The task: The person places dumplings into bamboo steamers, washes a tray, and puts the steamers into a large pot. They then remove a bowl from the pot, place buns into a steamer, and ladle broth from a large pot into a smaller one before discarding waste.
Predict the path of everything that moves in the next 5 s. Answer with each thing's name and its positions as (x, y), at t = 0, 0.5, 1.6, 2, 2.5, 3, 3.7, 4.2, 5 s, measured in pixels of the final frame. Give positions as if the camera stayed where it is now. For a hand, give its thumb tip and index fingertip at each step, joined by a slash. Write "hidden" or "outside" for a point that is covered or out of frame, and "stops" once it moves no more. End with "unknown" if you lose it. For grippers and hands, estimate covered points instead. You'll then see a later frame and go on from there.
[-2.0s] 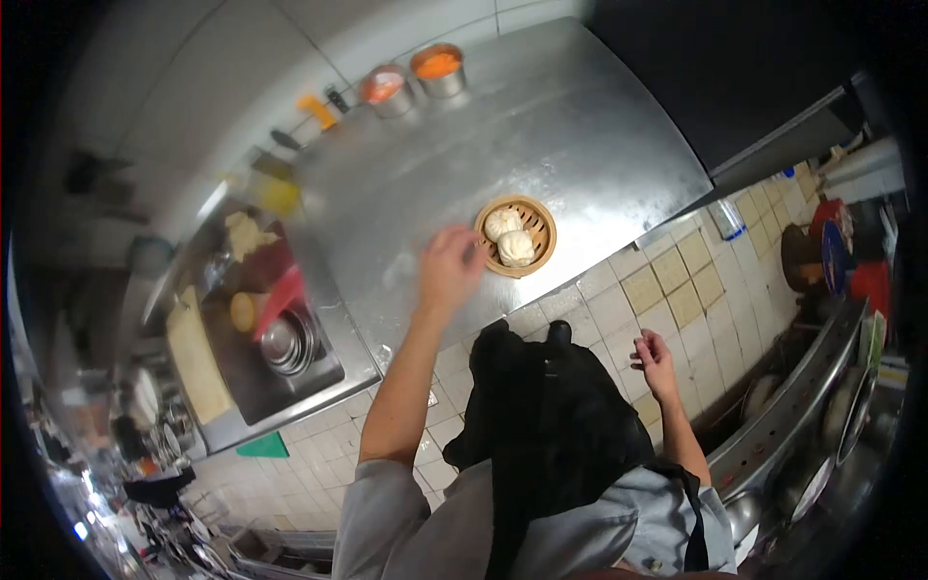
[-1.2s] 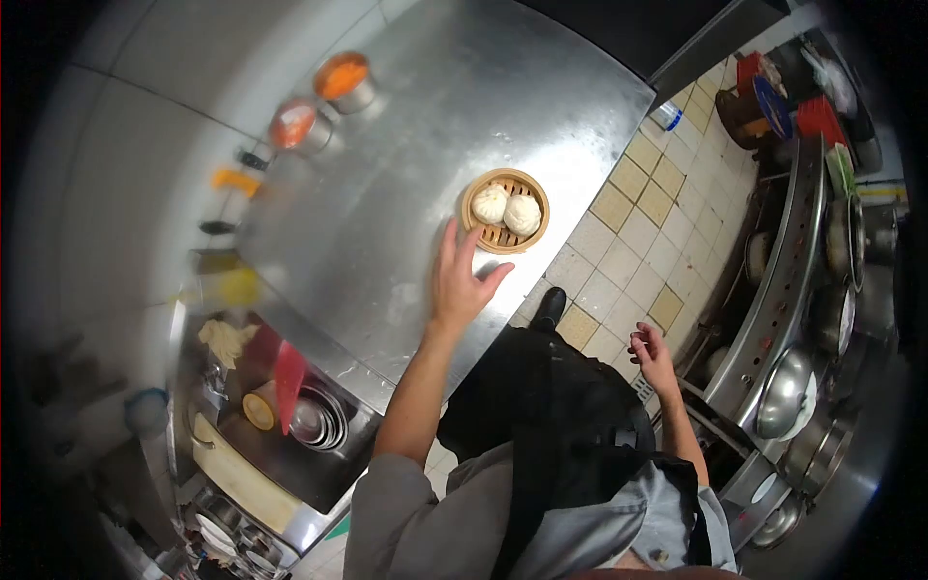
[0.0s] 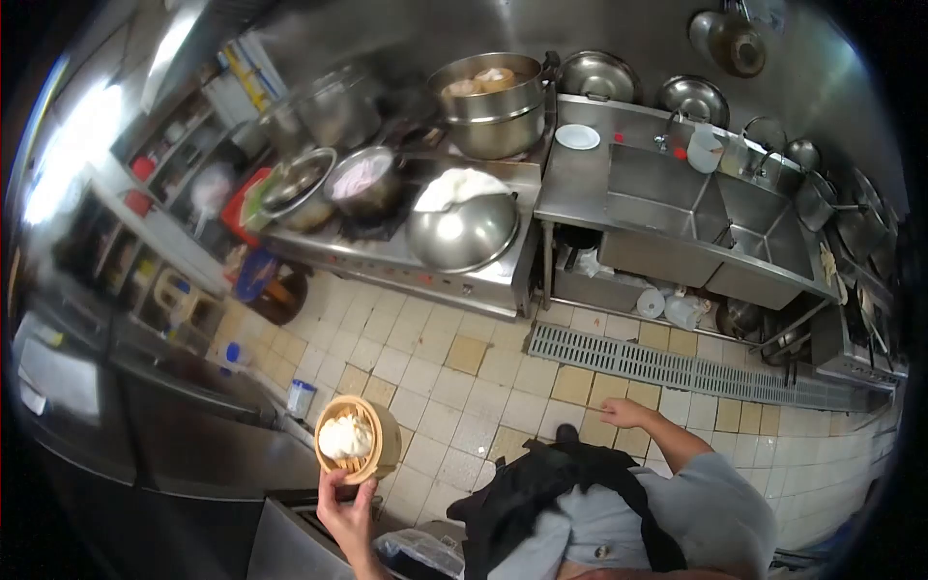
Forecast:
bamboo steamer with two white buns: (355, 439) (415, 195) (497, 58) (503, 87) (506, 90) (506, 90) (506, 90) hidden hidden
large domed steel bowl lid: (463, 226) (463, 226) (463, 226) (463, 226) (463, 226) (464, 226) (402, 154) (462, 68) (478, 77)
white cloth: (460, 188) (460, 188) (460, 188) (460, 188) (460, 188) (459, 188) (399, 106) (459, 21) (489, 37)
left hand: (372, 485)/(348, 478) (413, 229)/(395, 212) (492, 65)/(484, 58) (488, 89)/(486, 81) (459, 65)/(459, 63) (455, 184)/(447, 174) (382, 97)/(375, 95) (445, 12)/(435, 12) (479, 26)/(473, 24)
right hand: (600, 421)/(599, 409) (640, 375)/(642, 373) (688, 298)/(688, 298) (654, 300)/(656, 303) (654, 287)/(655, 289) (655, 268)/(654, 269) (653, 278)/(653, 284) (657, 287)/(657, 289) (647, 321)/(649, 326)

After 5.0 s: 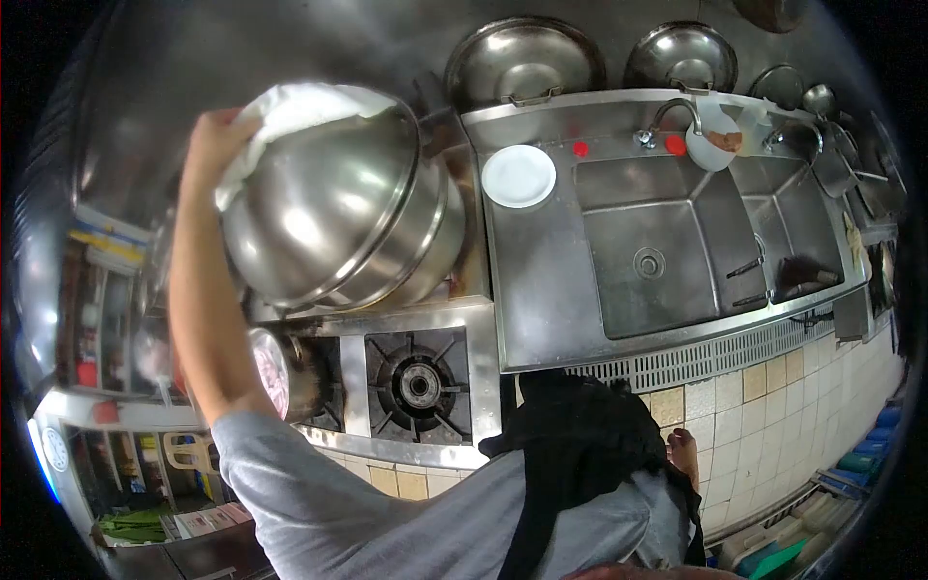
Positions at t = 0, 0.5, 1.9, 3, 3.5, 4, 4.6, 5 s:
white cloth: (293, 115) (294, 107) hidden hidden (272, 112) (284, 108) (287, 99) (288, 100)

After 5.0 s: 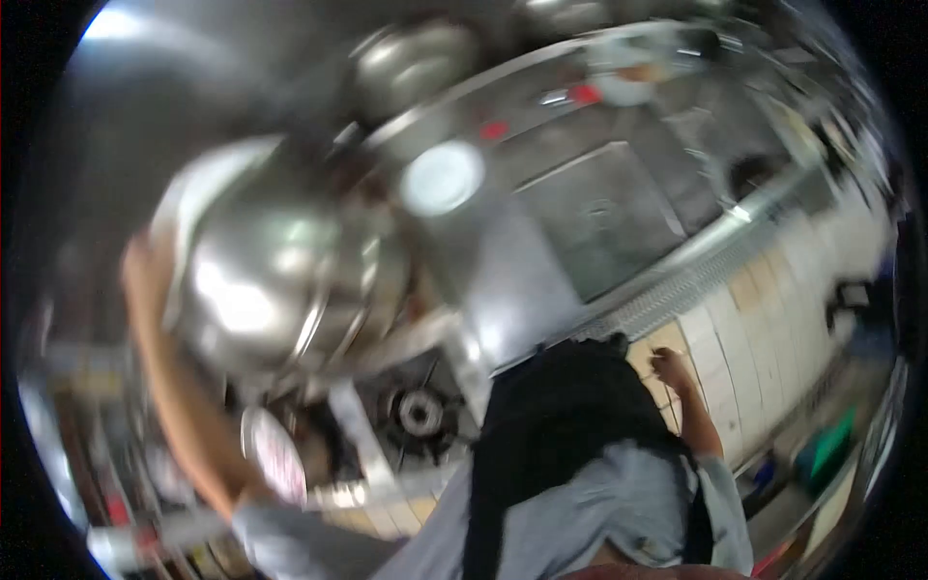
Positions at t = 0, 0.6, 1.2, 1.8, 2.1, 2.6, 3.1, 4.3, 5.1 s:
large domed steel bowl lid: (251, 268) (275, 223) (286, 163) stops
white cloth: (197, 186) (248, 161) (236, 149) stops
long steel ladle with wooden grip: (851, 155) (851, 155) (851, 155) (851, 155) (851, 155) (851, 155) (839, 152) (869, 120) hidden
left hand: (166, 229)/(148, 240) (438, 218)/(423, 102) (846, 252)/(829, 240) (806, 140)/(798, 139) (830, 98)/(827, 94) (857, 104)/(854, 94) (830, 55)/(821, 47) (781, 1)/outside (796, 5)/(789, 1)
right hand: (650, 361)/(652, 355) (686, 381)/(693, 375) (792, 378)/(792, 376) (871, 238)/(872, 230) (886, 227)/(887, 218) (878, 184)/(878, 173) (863, 178)/(856, 169) (876, 138)/(873, 142) unknown

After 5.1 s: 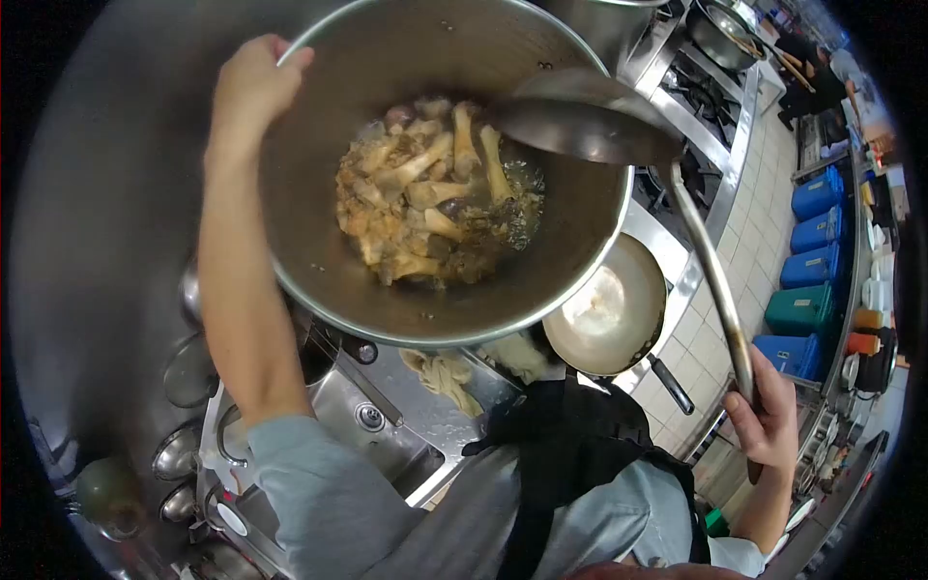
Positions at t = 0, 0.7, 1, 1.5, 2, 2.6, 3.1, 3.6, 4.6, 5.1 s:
long steel ladle with wooden grip: (687, 210) (650, 183) (624, 196) (556, 255) (533, 310) (543, 298) (578, 270) (553, 284) (627, 217) (701, 403)
large steel stockpot with bones: (447, 167) (447, 183) (451, 196) (446, 217) (450, 239) (455, 244) (466, 241) (475, 210) (472, 150) (472, 172)
left hand: (307, 53)/(291, 62) (306, 58)/(282, 64) (291, 75)/(262, 87) (273, 88)/(252, 95) (264, 109)/(241, 114) (276, 104)/(257, 112) (289, 98)/(275, 110) (343, 51)/(322, 54) (299, 27)/(278, 32) unknown
right hand: (726, 401)/(742, 342) (728, 361)/(736, 303) (697, 360)/(703, 305) (707, 372)/(698, 313) (689, 382)/(662, 335) (708, 380)/(688, 327) (745, 352)/(719, 293) (708, 364)/(700, 326) (691, 383)/(703, 341) unknown

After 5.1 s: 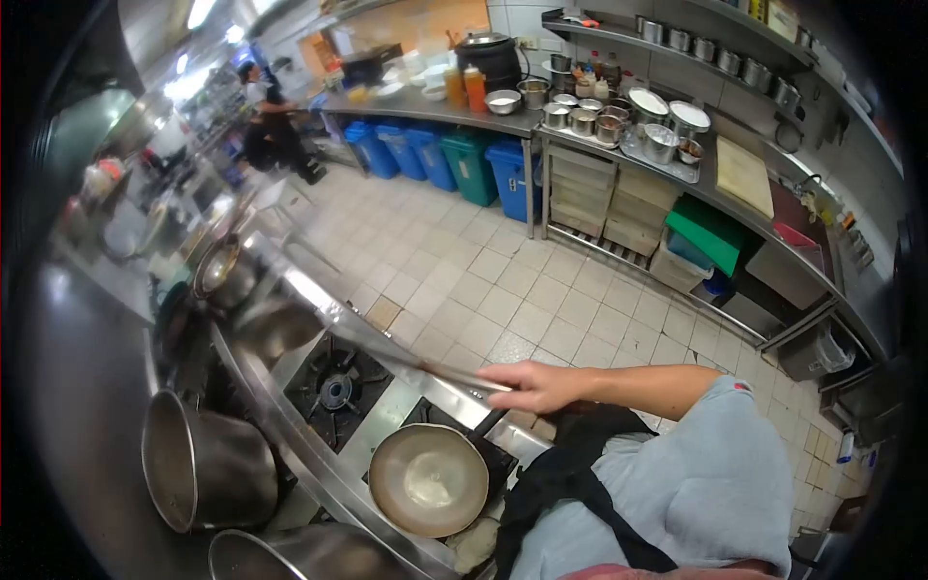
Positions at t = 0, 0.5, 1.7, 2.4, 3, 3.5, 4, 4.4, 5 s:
long steel ladle with wooden grip: (495, 405) (595, 302) (648, 233) (581, 194) (539, 201) (582, 316) (622, 443) (598, 525) (384, 512)

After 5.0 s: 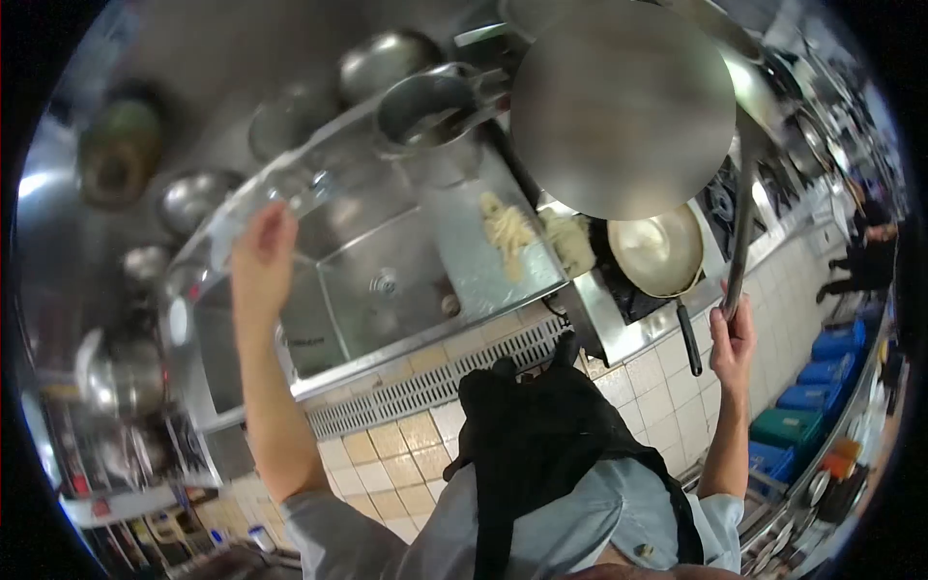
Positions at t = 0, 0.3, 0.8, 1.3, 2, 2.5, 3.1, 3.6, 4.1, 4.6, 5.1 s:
long steel ladle with wooden grip: (744, 203) (761, 255) (779, 165) (741, 138) (714, 76) (663, 90) (657, 113) (657, 134) (697, 114) (694, 88) (674, 82)
large steel stockpot with bones: (603, 77) (603, 77) (593, 57) (568, 46) (574, 63) (598, 64) (611, 83) (613, 80) (612, 76) (591, 75) (565, 9)
left hand: (290, 221)/(281, 204) (433, 44)/(410, 49) (520, 16)/(498, 14) outside outside outside outside outside outside outside (429, 12)/(425, 29)
right hand: (714, 313)/(720, 288) (753, 305)/(764, 280) (766, 265)/(774, 245) (778, 237)/(785, 207) (772, 164)/(769, 139) (755, 139)/(729, 106) (731, 146)/(712, 124) (748, 164)/(737, 173) (778, 140)/(778, 169) (776, 113)/(776, 135) (756, 102)/(757, 118)

